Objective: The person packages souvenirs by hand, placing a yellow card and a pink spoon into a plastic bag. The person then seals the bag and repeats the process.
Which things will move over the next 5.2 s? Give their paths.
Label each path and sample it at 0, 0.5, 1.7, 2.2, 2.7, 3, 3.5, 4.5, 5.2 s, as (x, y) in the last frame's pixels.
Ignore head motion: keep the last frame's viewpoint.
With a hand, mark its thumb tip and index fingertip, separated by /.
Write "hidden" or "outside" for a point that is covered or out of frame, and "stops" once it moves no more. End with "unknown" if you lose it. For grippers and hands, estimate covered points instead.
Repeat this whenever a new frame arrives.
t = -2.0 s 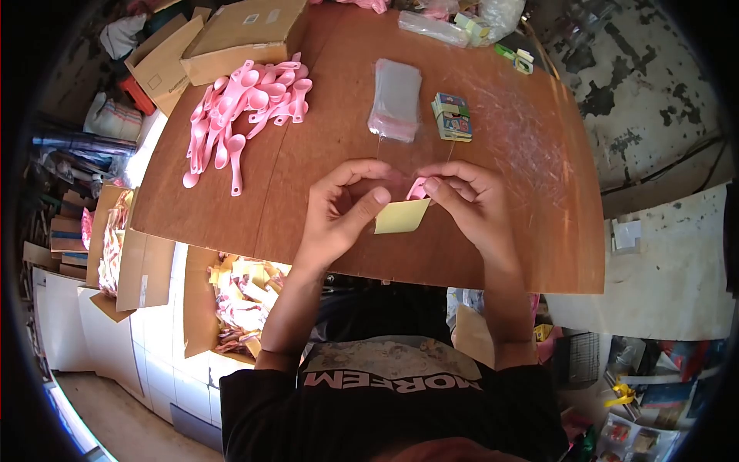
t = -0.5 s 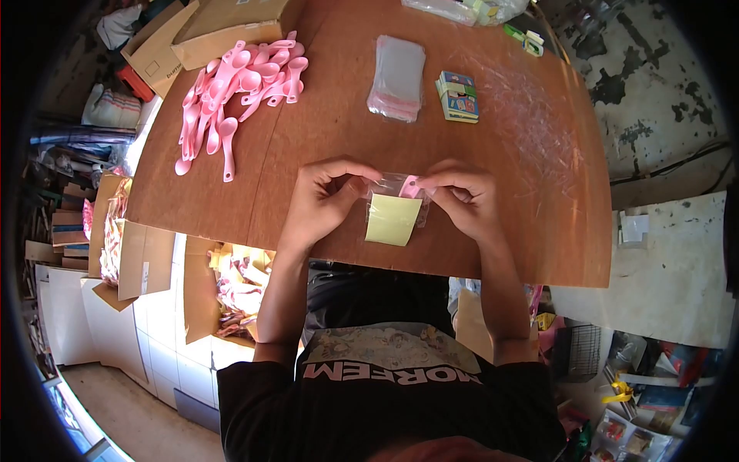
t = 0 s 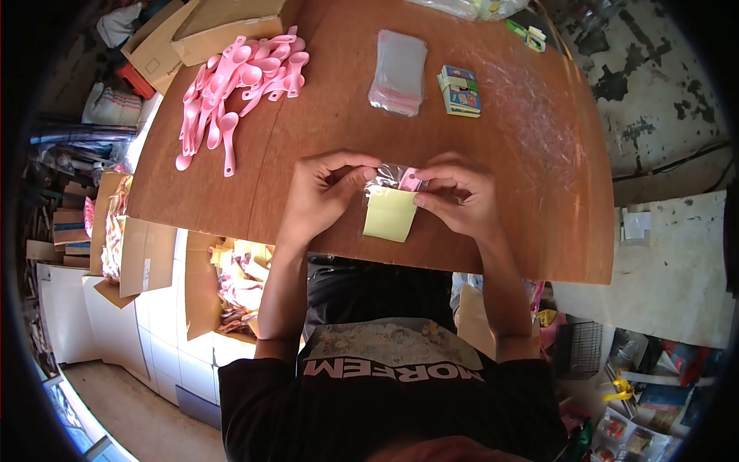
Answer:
clear plastic bag: hidden hidden (396, 70) (397, 70) (404, 88) (353, 131) (349, 153) (381, 137) (412, 136)
yellow card: (461, 89) (461, 89) (461, 89) (461, 89) (461, 89) (462, 89) (478, 75) (419, 106) (346, 152)
left hand: (369, 172)/(376, 164) (379, 188)/(379, 165) (226, 199)/(226, 194) (328, 127)/(333, 113) (373, 92)/(375, 75) (339, 134)/(338, 116) (349, 126)/(334, 100) (402, 139)/(390, 104) (423, 148)/(418, 105)
right hand: (418, 197)/(417, 176) (417, 198)/(422, 169) (405, 90)/(408, 87) (413, 84)/(415, 83) (437, 71)/(434, 70) (475, 102)/(474, 94) (509, 86)/(510, 80) (462, 90)/(461, 82) (430, 173)/(415, 145)

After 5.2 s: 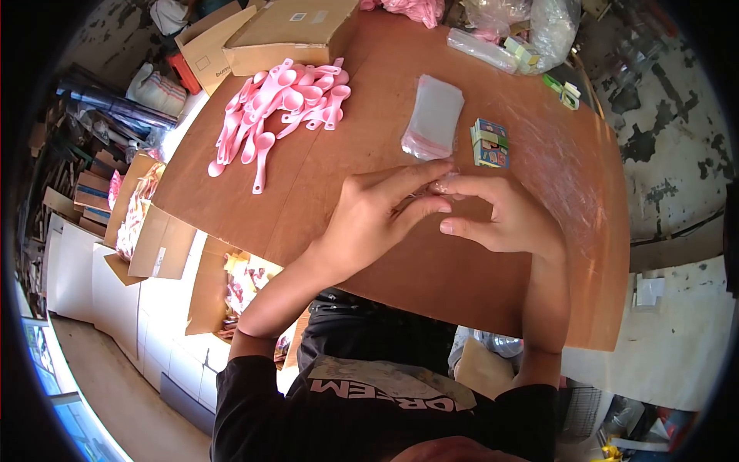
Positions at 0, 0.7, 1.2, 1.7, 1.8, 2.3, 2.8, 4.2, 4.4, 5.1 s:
clear plastic bag: (433, 191) (315, 195) (343, 191) (402, 194) (404, 192) (414, 174) (454, 150) (438, 206) (426, 209) (418, 191)
yellow card: (368, 196) (303, 227) (327, 220) (388, 220) (391, 217) (402, 205) hidden (430, 241) (401, 224) (405, 220)
pink plastic spoon: hidden (321, 106) (438, 91) (450, 137) (438, 148) (422, 161) hidden (448, 208) (429, 224) (428, 197)
left hand: (442, 204)/(443, 162) (318, 202)/(303, 161) (347, 196)/(331, 153) (411, 201)/(397, 149) (415, 200)/(397, 145) (425, 193)/(396, 128) (435, 174)/(412, 112) (408, 176)/(411, 156) (404, 182)/(410, 169) (402, 153)/(408, 142)
right hand: (446, 229)/(436, 200) (328, 131)/(328, 111) (477, 77)/(469, 69) (495, 102)/(480, 90) (478, 110)/(462, 100) (439, 130)/(451, 108) (458, 129)/(460, 105) (608, 132)/(596, 125) (614, 125)/(606, 109) (411, 202)/(431, 137)

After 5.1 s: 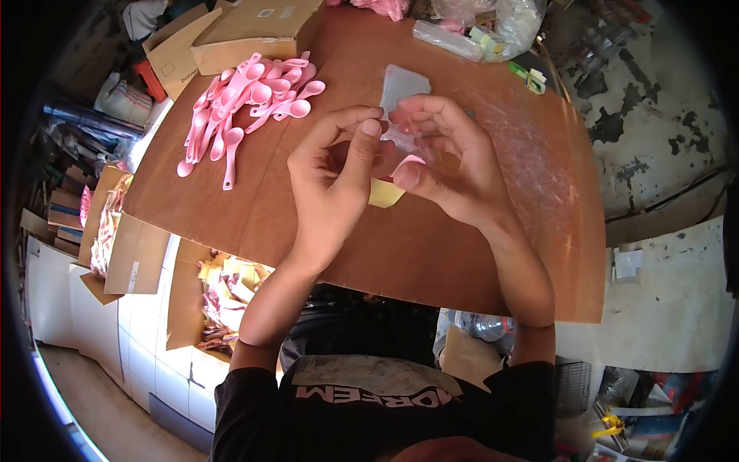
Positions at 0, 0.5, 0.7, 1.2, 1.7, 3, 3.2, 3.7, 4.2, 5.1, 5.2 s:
clear plastic bag: (395, 165) (415, 121) (413, 119) (394, 123) (352, 169) (318, 201) (316, 202) (313, 204) (169, 223) hidden hidden
yellow card: (385, 193) (418, 133) (411, 128) (387, 156) (354, 183) (317, 208) (315, 210) (314, 211) (175, 227) hidden hidden
pink plastic spoon: (405, 170) (433, 111) (432, 116) (410, 123) (364, 143) (330, 172) (328, 173) (328, 174) hidden hidden hidden
left hand: (377, 127)/(383, 118) (390, 140)/(343, 76) (415, 165)/(376, 83) (408, 162)/(377, 98) (324, 138)/(325, 132) (291, 173)/(302, 164) (290, 170)/(299, 164) (297, 174)/(297, 161) (155, 232)/(136, 223) (356, 212)/(375, 164) (371, 226)/(394, 180)
right hand: (390, 172)/(405, 112) (435, 90)/(432, 85) (443, 94)/(439, 89) (426, 104)/(413, 93) (369, 127)/(362, 126) (347, 164)/(335, 166) (348, 168)/(335, 169) (335, 189)/(332, 171) (388, 127)/(385, 103) (394, 210)/(398, 207) (391, 234)/(396, 232)

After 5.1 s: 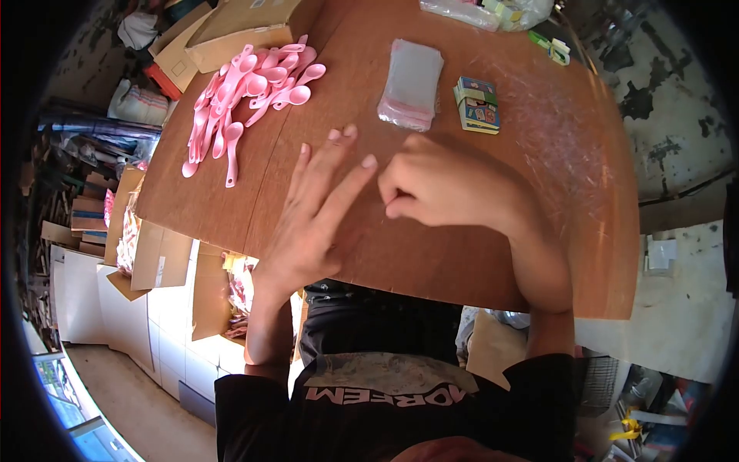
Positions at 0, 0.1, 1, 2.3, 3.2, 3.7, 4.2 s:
clear plastic bag: (395, 173) (386, 160) (352, 170) (355, 173) (325, 197) (270, 186) (276, 184)
yellow card: (478, 104) (478, 104) (477, 103) (363, 184) (338, 218) (289, 220) (298, 218)
pink plastic spoon: hidden hidden hidden hidden hidden (270, 96) (290, 79)
left hand: (353, 207)/(364, 152) (371, 222)/(387, 170) (334, 191)/(326, 159) (359, 162)/(346, 128) (338, 206)/(328, 170) (273, 193)/(271, 172) (280, 195)/(279, 166)
right hand: (397, 202)/(402, 198) (390, 233)/(396, 230) (487, 128)/(487, 119) (365, 141)/(361, 135) (359, 176)/(330, 169) (251, 114)/(247, 106) (294, 53)/(293, 59)

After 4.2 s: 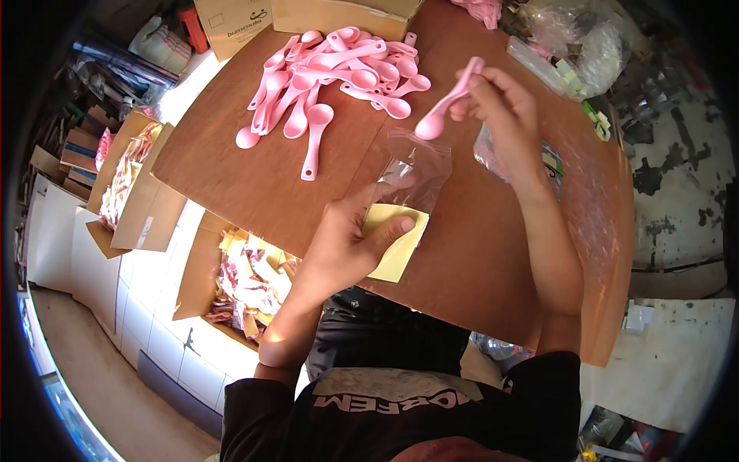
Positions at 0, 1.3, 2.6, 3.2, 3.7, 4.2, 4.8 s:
clear plastic bag: (403, 206) (478, 221) (546, 236) (537, 247) (536, 262) (546, 258) (526, 237)
yellow card: (394, 241) (469, 250) (539, 267) (530, 276) (522, 289) (530, 275) (516, 259)
pink plastic spoon: (449, 99) (520, 188) (541, 243) (534, 260) (529, 274) (529, 261) (519, 239)
left hand: (411, 221)/(408, 186) (493, 233)/(484, 203) (547, 217)/(544, 193) (530, 232)/(538, 206) (528, 255)/(549, 230) (527, 247)/(533, 210) (521, 232)/(521, 208)
right hand: (471, 78)/(457, 78) (547, 162)/(553, 150) (562, 210)/(569, 170) (566, 222)/(578, 218) (595, 220)/(601, 223) (599, 179)/(602, 175) (567, 244)/(583, 183)

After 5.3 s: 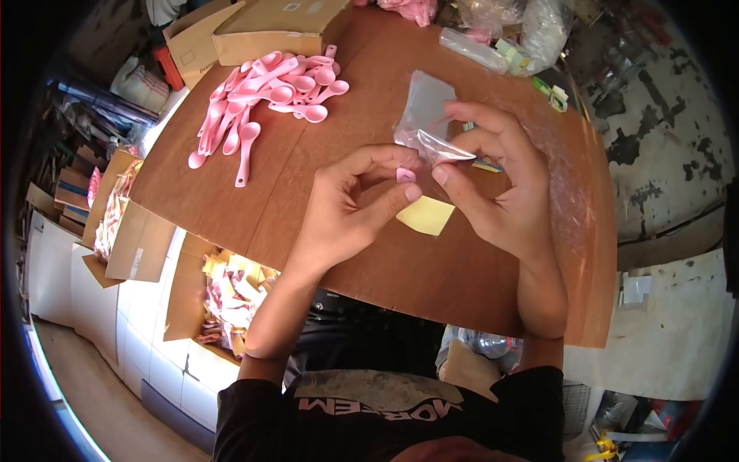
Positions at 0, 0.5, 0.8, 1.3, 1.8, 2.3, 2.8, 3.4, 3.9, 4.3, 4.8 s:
clear plastic bag: (430, 179) (425, 185) (421, 189) (419, 194) (421, 202) (411, 209) (409, 214) (401, 209) (345, 291) hidden hidden
yellow card: (425, 214) (419, 212) (419, 207) (419, 210) (420, 214) (412, 220) (410, 222) (401, 217) (350, 304) hidden hidden
pink plastic spoon: (405, 177) (397, 187) (399, 183) (396, 187) (399, 175) (388, 176) (385, 183) (378, 177) hidden hidden hidden
left hand: (415, 196)/(408, 149) (404, 189)/(396, 160) (408, 185)/(399, 159) (399, 184)/(402, 155) (397, 169)/(403, 157) (379, 171)/(388, 153) (366, 179)/(381, 172) (373, 186)/(375, 168) (326, 294)/(328, 265) (246, 310)/(238, 293) (332, 339)/(353, 338)
right hand: (444, 169)/(451, 108) (558, 146)/(563, 147) (527, 162)/(525, 147) (439, 178)/(432, 165) (444, 172)/(437, 158) (440, 170)/(430, 157) (444, 179)/(432, 173) (425, 204)/(423, 169) (435, 245)/(422, 200) (448, 136)/(447, 129) (432, 131)/(434, 132)

